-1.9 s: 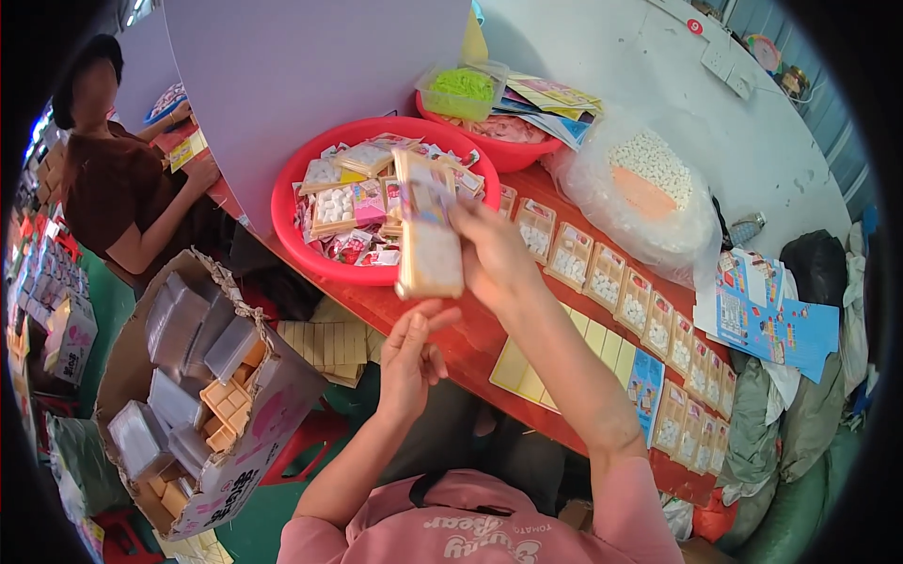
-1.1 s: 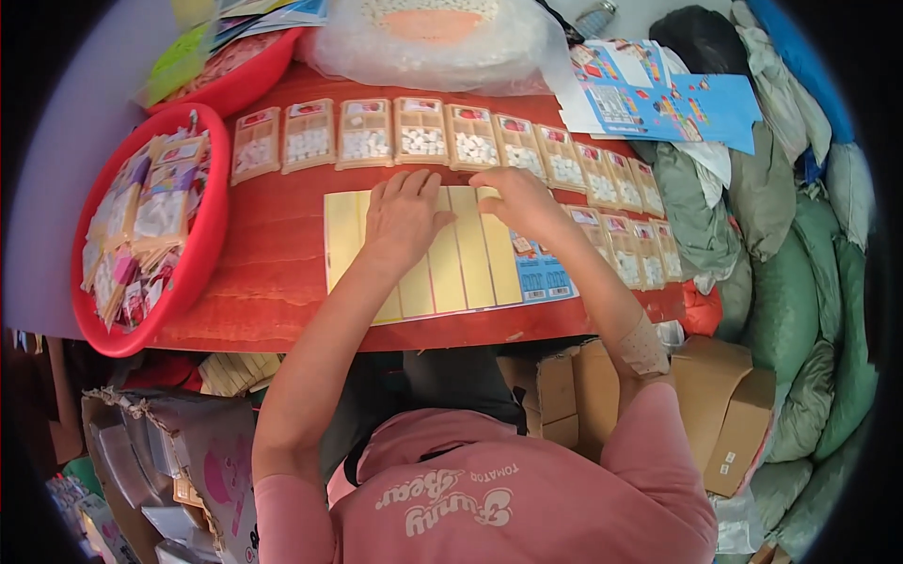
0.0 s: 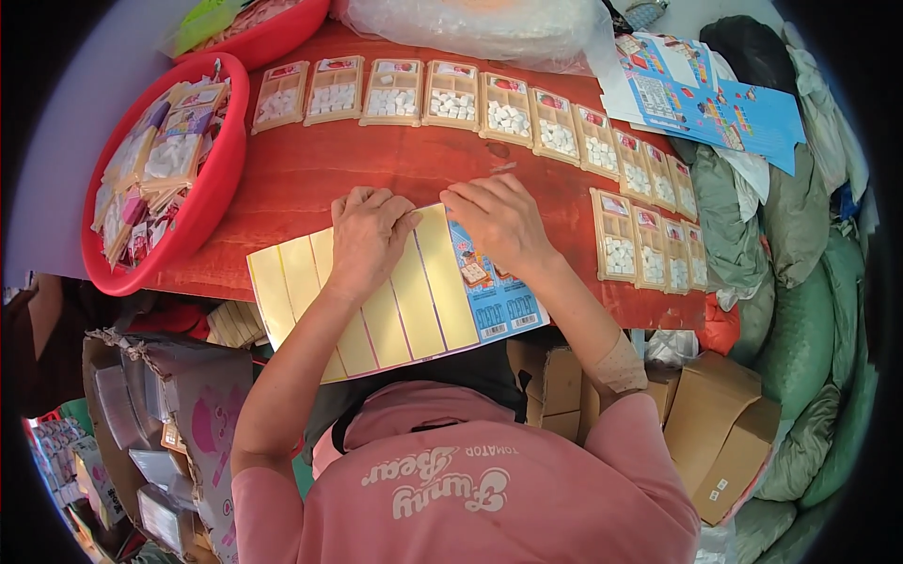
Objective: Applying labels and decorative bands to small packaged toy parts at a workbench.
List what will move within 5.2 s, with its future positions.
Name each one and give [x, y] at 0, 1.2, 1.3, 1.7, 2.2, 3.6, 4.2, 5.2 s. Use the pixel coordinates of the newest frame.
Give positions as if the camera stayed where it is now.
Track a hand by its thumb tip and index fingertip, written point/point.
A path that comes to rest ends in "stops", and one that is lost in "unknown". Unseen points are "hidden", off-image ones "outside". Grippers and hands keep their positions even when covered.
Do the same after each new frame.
yellow label backing sheet: [398, 293] [396, 127] [403, 153] stops
blue label band: [514, 282] [718, 240] [712, 250] [703, 263] [534, 282] [428, 298] [417, 312] [414, 312]
tan tray of white pieces: [614, 235] [614, 235] [614, 235] [600, 242] [498, 273] [426, 306] [414, 318] [432, 300]
blue label band: [477, 275] [488, 69] [497, 104] stops
left hand: [414, 216]/[406, 211] [460, 81]/[470, 45] [563, 183]/[578, 141] [593, 271]/[603, 224] [486, 304]/[492, 254] [382, 310]/[376, 301] [393, 329]/[396, 318] [404, 315]/[412, 291]
right hand: [455, 214]/[450, 197] [730, 262]/[733, 252] [723, 266]/[725, 257] [712, 271]/[715, 259] [590, 257]/[591, 236] [462, 272]/[475, 243] [442, 281]/[450, 255] [460, 289]/[449, 288]

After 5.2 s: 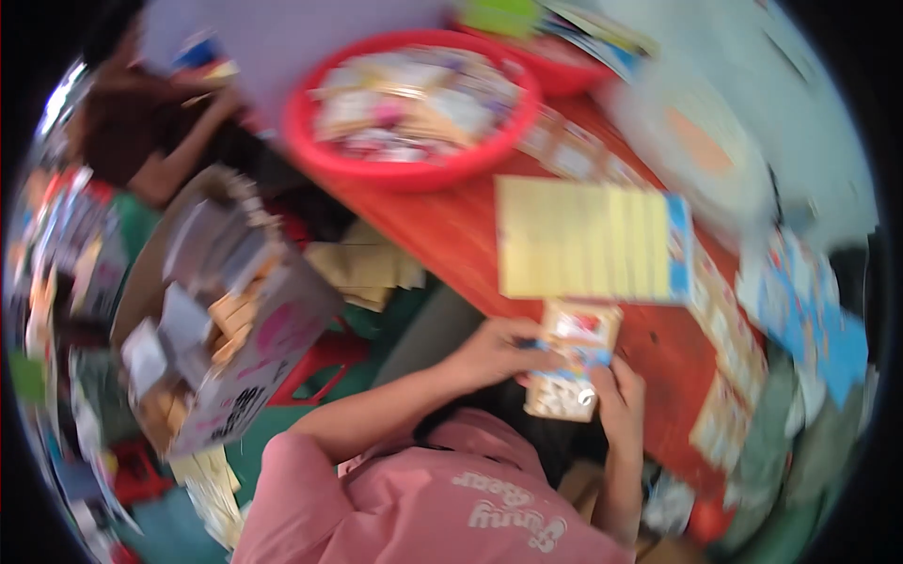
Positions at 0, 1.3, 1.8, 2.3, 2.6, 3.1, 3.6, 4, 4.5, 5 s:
yellow label backing sheet: [593, 240] [593, 240] [593, 240] [593, 240] [593, 240] [593, 240] [593, 239] [583, 255] [532, 333] [529, 358]
blue label band: [574, 361] [570, 347] [599, 370] [600, 381] [598, 343] [482, 179] [375, 85] stops
tan tray of white pieces: [571, 361] [566, 352] [597, 375] [599, 377] [593, 342] [526, 146] [371, 87] [361, 92] stops
blue label band: [679, 248] [679, 248] [679, 248] [679, 248] [679, 248] [679, 248] [680, 244] [668, 272] [617, 346] [616, 360]
left hand: [554, 359]/[562, 346] [559, 324]/[561, 307] [604, 362]/[594, 315] [604, 371]/[590, 333] [596, 341]/[588, 335] [499, 181]/[490, 162] [422, 109]/[398, 74] [623, 234]/[628, 214] [608, 282]/[602, 278] [606, 301]/[601, 304]
right hand: [596, 365]/[584, 360] [598, 345]/[561, 335] [605, 351]/[575, 354] [604, 345]/[571, 357] [600, 325]/[563, 332] [550, 316]/[526, 321] [634, 244]/[634, 233] [658, 203]/[651, 187] [652, 296]/[659, 285] [645, 309]/[654, 296]

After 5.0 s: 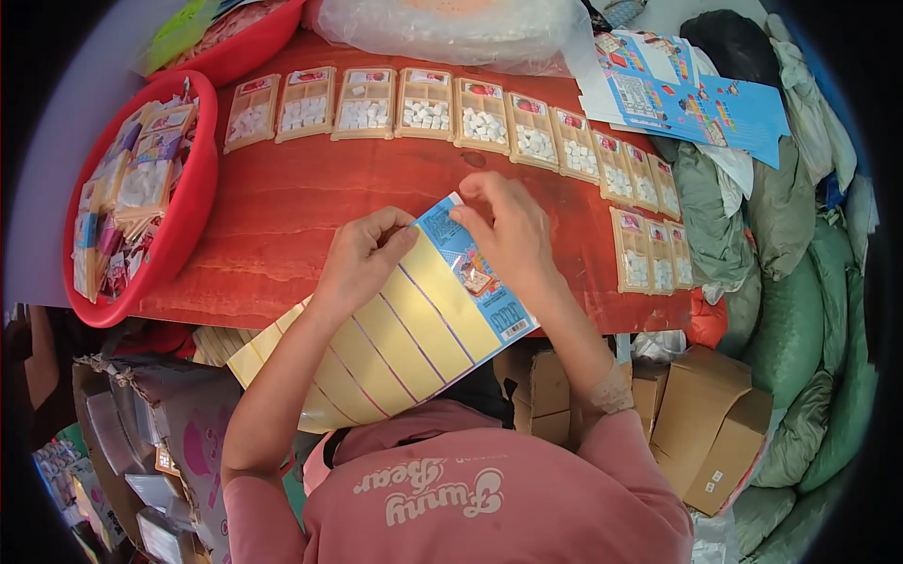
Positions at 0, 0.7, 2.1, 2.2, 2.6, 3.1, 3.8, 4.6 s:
yellow label backing sheet: [391, 324] [391, 348] [376, 334] [372, 331] [368, 304] [365, 307] [344, 290] [337, 304]
blue label band: [476, 272] [482, 272] [467, 316] [470, 321] [522, 292] [474, 253] [467, 251] [484, 279]
left hand: [411, 230]/[412, 234] [412, 254]/[414, 241] [422, 238]/[406, 240] [422, 236]/[407, 240] [401, 207]/[387, 209] [461, 240]/[446, 205] [424, 198]/[436, 199] [272, 195]/[243, 176]
right hand: [462, 208]/[465, 187] [439, 235]/[440, 229] [457, 235]/[449, 214] [460, 247]/[451, 230] [576, 268]/[577, 257] [486, 196]/[486, 181] [483, 245]/[486, 191] [513, 273]/[516, 256]

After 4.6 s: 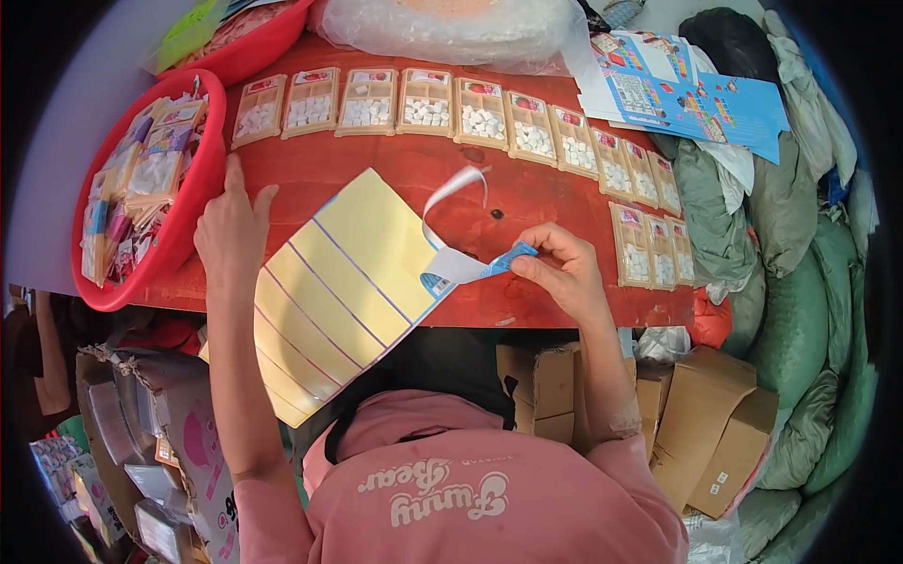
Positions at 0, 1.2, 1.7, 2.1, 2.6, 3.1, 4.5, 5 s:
yellow label backing sheet: [336, 293] [268, 262] [272, 268] stops
blue label band: [480, 268] [740, 223] [656, 186] [609, 196] [577, 227] [564, 250] [470, 248] [406, 315]
tan tray of white pieces: [632, 245] [632, 245] [576, 253] [499, 265] [487, 264] [487, 264] [487, 264] [416, 322]
left hand: [275, 189]/[247, 171] [377, 205]/[401, 156] [508, 296]/[515, 265] [467, 235]/[471, 203] [445, 225]/[437, 176] [503, 260]/[492, 192] [444, 254]/[434, 239] [377, 336]/[364, 326]
right hand: [510, 264]/[513, 248] [659, 249]/[703, 228] [583, 258]/[623, 222] [507, 272]/[556, 232] [604, 263]/[607, 233] [617, 230]/[609, 209] [509, 232]/[518, 235] [438, 283]/[456, 278]

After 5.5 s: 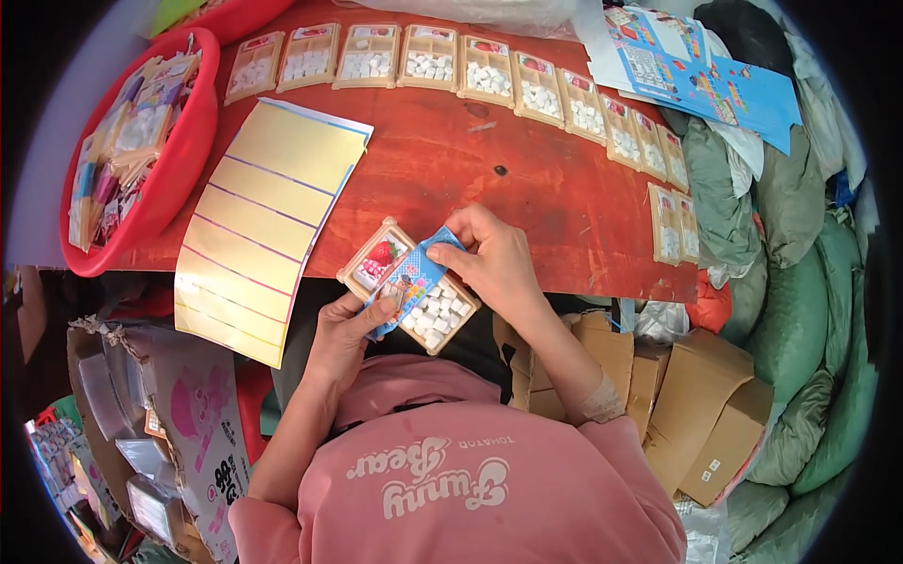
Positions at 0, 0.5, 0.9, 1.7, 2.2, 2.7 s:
blue label band: [413, 278] [421, 289] [422, 280] [491, 274] [544, 317] [530, 316]
tan tray of white pieces: [409, 286] [419, 287] [420, 272] [502, 274] [542, 298] [533, 303]
left hand: [387, 299]/[392, 293] [388, 313]/[397, 280] [407, 293]/[410, 267] [477, 269]/[473, 209] [530, 304]/[529, 228] [513, 297]/[493, 205]
right hand: [437, 246]/[454, 231] [450, 256]/[466, 227] [455, 265]/[452, 257] [536, 240]/[493, 227] [538, 254]/[501, 251] [527, 260]/[498, 269]

